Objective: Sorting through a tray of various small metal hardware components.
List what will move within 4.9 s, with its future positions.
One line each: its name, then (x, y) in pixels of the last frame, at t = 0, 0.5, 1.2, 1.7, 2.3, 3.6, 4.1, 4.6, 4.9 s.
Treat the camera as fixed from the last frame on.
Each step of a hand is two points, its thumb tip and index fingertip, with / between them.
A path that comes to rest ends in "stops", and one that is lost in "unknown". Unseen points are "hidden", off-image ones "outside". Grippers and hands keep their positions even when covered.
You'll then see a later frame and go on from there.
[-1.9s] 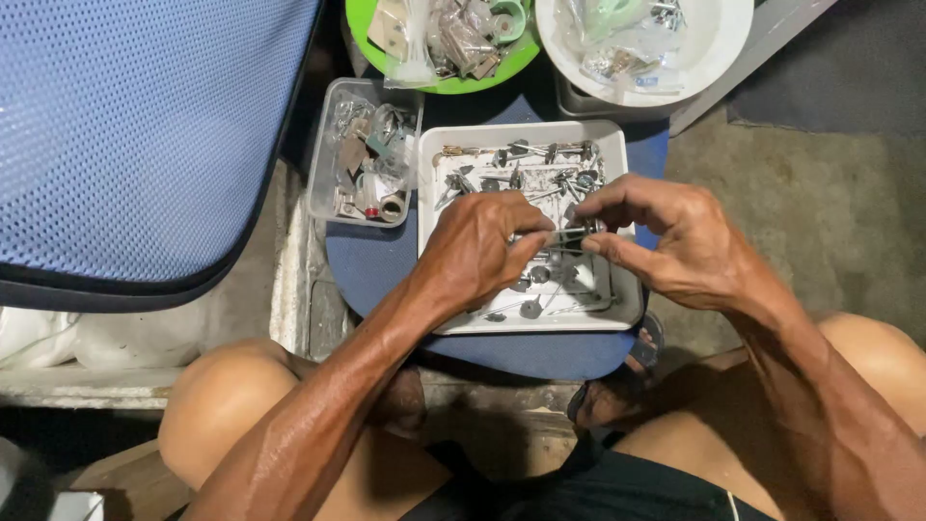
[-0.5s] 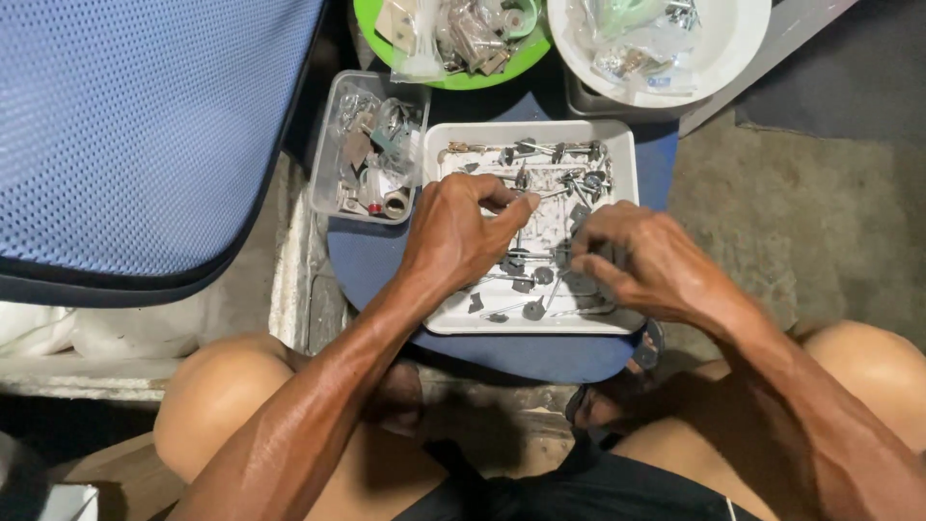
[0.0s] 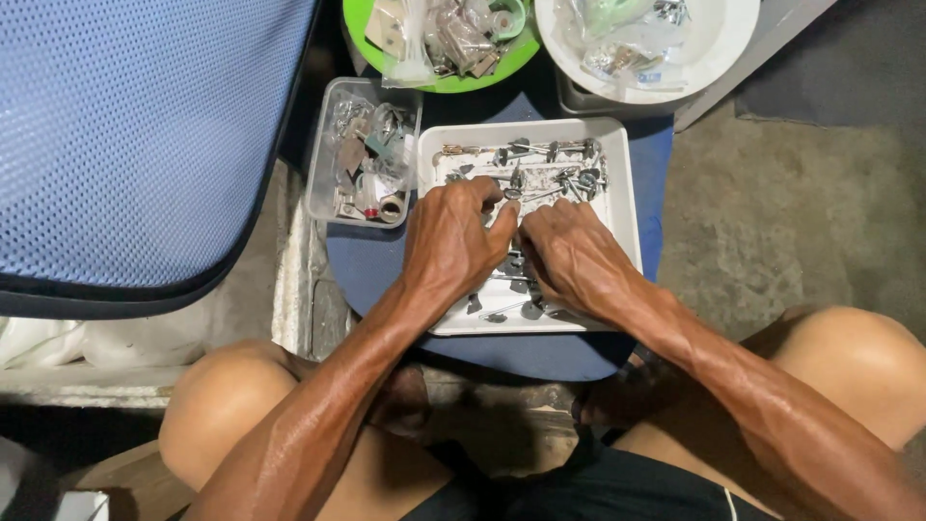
metal roofing nail: hidden (546, 199) (558, 215) (570, 219) hidden hidden hidden hidden hidden
metal roofing nail: hidden hidden hidden hidden (567, 176) (561, 203) (569, 229) (577, 193) (565, 225)
left hand: (510, 206)/(503, 202) (509, 210)/(527, 206) (558, 222)/(555, 211) (544, 227)/(536, 220) (486, 189)/(507, 182) (532, 210)/(540, 214) (540, 234)/(545, 228) (550, 199)/(543, 194) (528, 213)/(520, 207)
right hand: (539, 260)/(535, 246) (576, 198)/(556, 179) (559, 224)/(560, 188) (579, 220)/(588, 208) (594, 188)/(589, 180) (575, 206)/(571, 189) (567, 243)/(561, 231) (576, 205)/(582, 193) (576, 227)/(574, 224)

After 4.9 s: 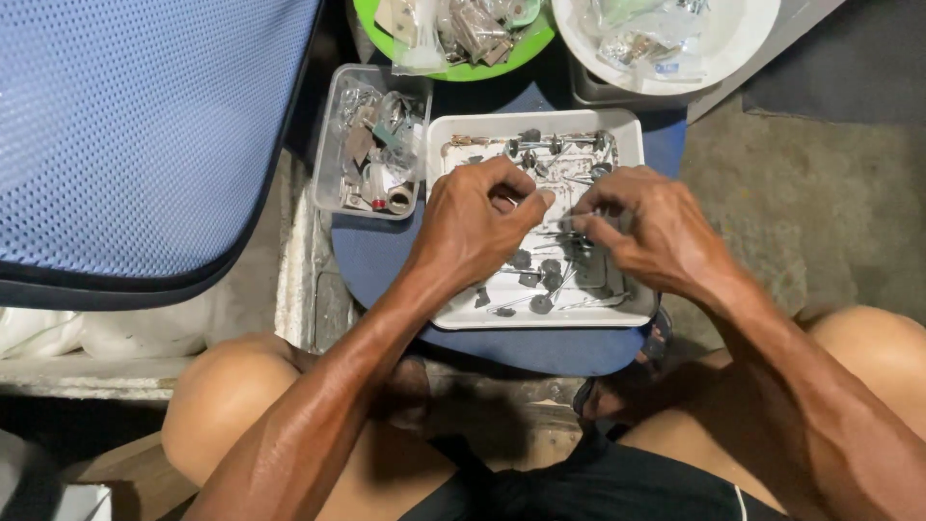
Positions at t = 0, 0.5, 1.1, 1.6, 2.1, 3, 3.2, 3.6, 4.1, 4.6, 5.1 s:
metal roofing nail: hidden (522, 157) (560, 179) (561, 191) hidden hidden hidden hidden hidden hidden hidden
metal roofing nail: hidden hidden hidden hidden hidden (555, 197) (555, 204) (553, 201) (568, 197) (565, 214) hidden
left hand: (541, 206)/(531, 200) (518, 175)/(520, 186) (524, 179)/(539, 181) (552, 192)/(563, 180) (511, 175)/(515, 177) (531, 203)/(528, 210) (529, 217)/(527, 218) (540, 213)/(531, 216) (564, 205)/(552, 185) (511, 148)/(507, 178) (497, 151)/(501, 181)
right hand: (587, 221)/(585, 218) (534, 177)/(527, 156) (576, 180)/(582, 157) (564, 195)/(565, 194) (534, 206)/(532, 193) (571, 206)/(566, 185) (565, 218)/(563, 201) (567, 206)/(559, 197) (563, 203)/(573, 185) (574, 215)/(578, 215) (559, 173)/(550, 145)

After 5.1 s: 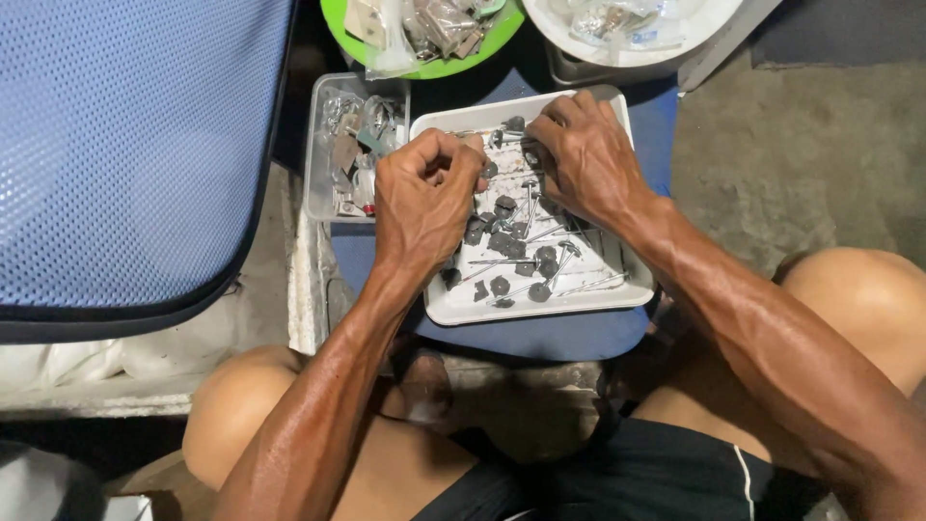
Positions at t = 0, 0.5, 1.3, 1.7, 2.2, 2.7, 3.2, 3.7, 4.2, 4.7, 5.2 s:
metal roofing nail: hidden hidden hidden hidden hidden hidden hidden (531, 196) (544, 185) (564, 209) hidden
left hand: (472, 145)/(479, 175) (504, 169)/(507, 140) (512, 180)/(515, 196) (541, 179)/(537, 180) (491, 161)/(500, 164) (487, 184)/(498, 171) (485, 220)/(492, 206) (500, 206)/(507, 199) (535, 195)/(537, 169) (508, 167)/(508, 167) (469, 140)/(478, 167)
right hand: (552, 158)/(539, 131) (553, 173)/(551, 164) (558, 176)/(548, 151) (558, 175)/(553, 173) (536, 231)/(529, 217) (517, 210)/(516, 205) (512, 240)/(512, 220) (554, 198)/(533, 182) (540, 193)/(543, 186) (574, 208)/(577, 203) (545, 150)/(528, 125)

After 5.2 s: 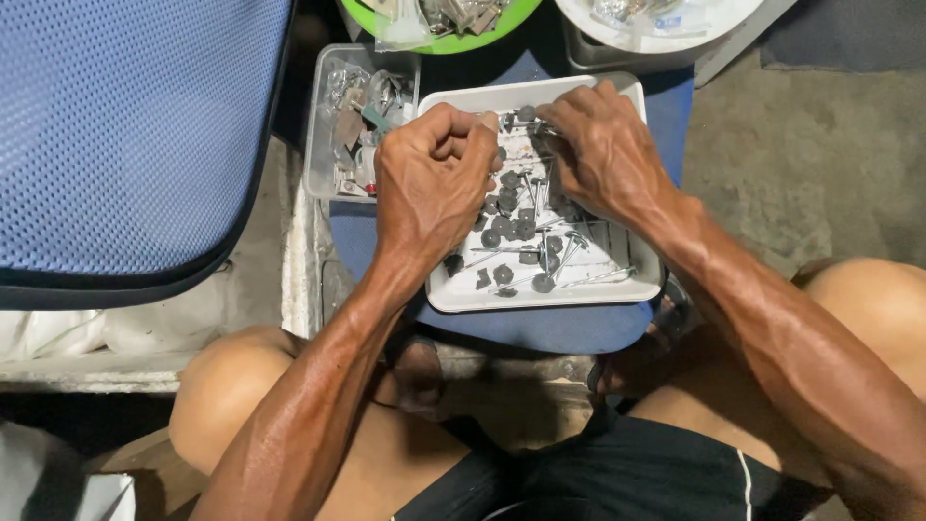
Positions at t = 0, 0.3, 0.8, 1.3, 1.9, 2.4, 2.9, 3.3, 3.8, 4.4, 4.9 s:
metal roofing nail: hidden hidden (549, 123) (554, 153) (555, 146) (552, 189) hidden hidden hidden hidden hidden
metal roofing nail: hidden hidden hidden hidden hidden hidden hidden (523, 152) (536, 175) (547, 161) (574, 162)
left hand: (488, 118)/(495, 148) (490, 124)/(494, 160) (531, 143)/(530, 128) (539, 155)/(543, 165) (547, 138)/(539, 138) (499, 144)/(485, 156) (491, 130)/(495, 145) (496, 151)/(507, 146) (508, 177)/(521, 178) (535, 159)/(541, 153) (578, 158)/(555, 163)
right hand: (557, 137)/(542, 110) (517, 136)/(520, 124) (541, 136)/(552, 107) (561, 154)/(566, 144) (545, 150)/(564, 133) (563, 196)/(569, 199) (493, 182)/(499, 165) (540, 154)/(527, 139) (555, 177)/(548, 164) (548, 175)/(566, 153) (573, 168)/(583, 159)

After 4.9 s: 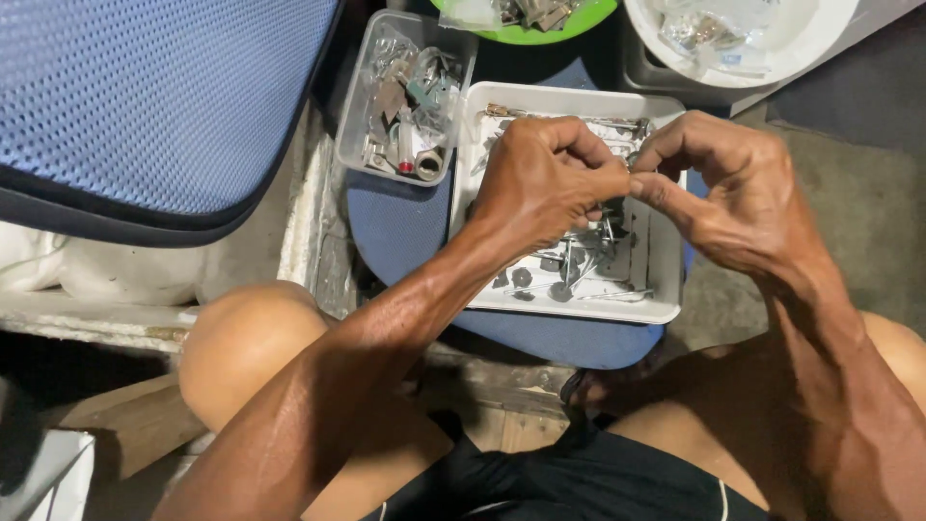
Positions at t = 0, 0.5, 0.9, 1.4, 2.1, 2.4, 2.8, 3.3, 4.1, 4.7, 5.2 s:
metal roofing nail: (631, 177) (605, 224) hidden hidden hidden hidden hidden hidden hidden hidden hidden
metal roofing nail: hidden hidden (621, 161) (632, 169) (611, 166) (612, 165) (598, 213) hidden hidden hidden hidden
metal roofing nail: hidden hidden hidden hidden hidden hidden hidden hidden (534, 161) (600, 151) (606, 178)
left hand: (639, 174)/(611, 175) (567, 164)/(563, 175) (574, 167)/(573, 170) (592, 177)/(601, 174) (606, 166)/(600, 148) (615, 163)/(601, 164) (568, 133)/(554, 161) (536, 59)/(527, 127) (514, 120)/(529, 115) (570, 174)/(559, 174) (576, 187)/(570, 184)
right hand: (629, 183)/(638, 176) (610, 232)/(626, 227) (641, 176)/(640, 161) (646, 164)/(635, 147) (617, 178)/(620, 163) (616, 167)/(631, 163) (607, 215)/(612, 217) (551, 180)/(524, 131) (554, 158)/(552, 159) (618, 158)/(615, 119) (599, 188)/(595, 177)

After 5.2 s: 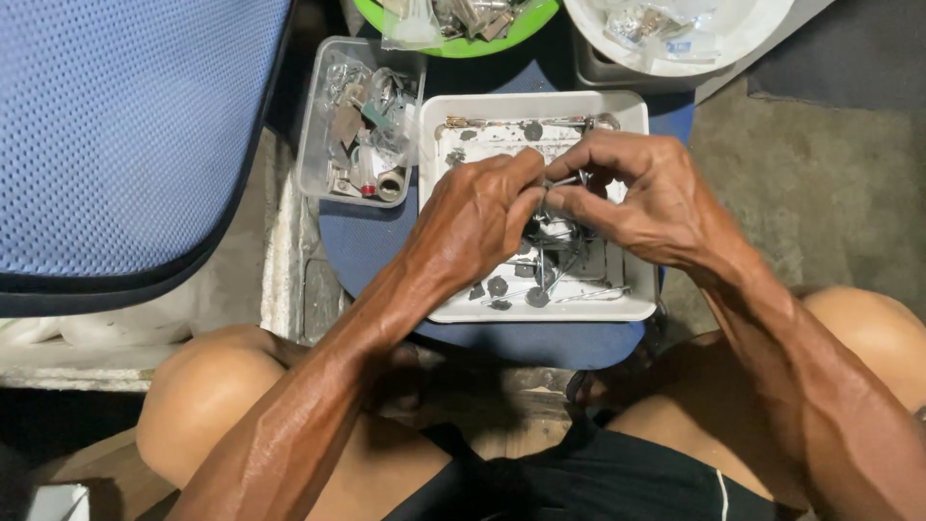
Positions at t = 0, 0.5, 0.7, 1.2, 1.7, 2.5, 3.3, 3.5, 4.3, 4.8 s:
metal roofing nail: (560, 182) (561, 175) (587, 165) hidden hidden hidden hidden hidden hidden hidden
metal roofing nail: hidden hidden hidden hidden hidden hidden (529, 201) (535, 207) (544, 184) (549, 178)
left hand: (534, 194)/(526, 192) (558, 181)/(549, 176) (540, 175)/(520, 182) (502, 125)/(488, 183) (518, 149)/(504, 183) (512, 159)/(495, 187) (509, 202)/(511, 207) (522, 211)/(520, 213) (501, 164)/(503, 143) (530, 189)/(547, 181)
right hand: (552, 194)/(549, 183) (566, 177)/(570, 174) (609, 168)/(609, 164) (617, 179)/(606, 148) (591, 183)/(587, 169) (546, 210)/(541, 205) (550, 216)/(541, 218) (551, 212)/(544, 202) (556, 208)/(535, 163) (555, 191)/(553, 157)

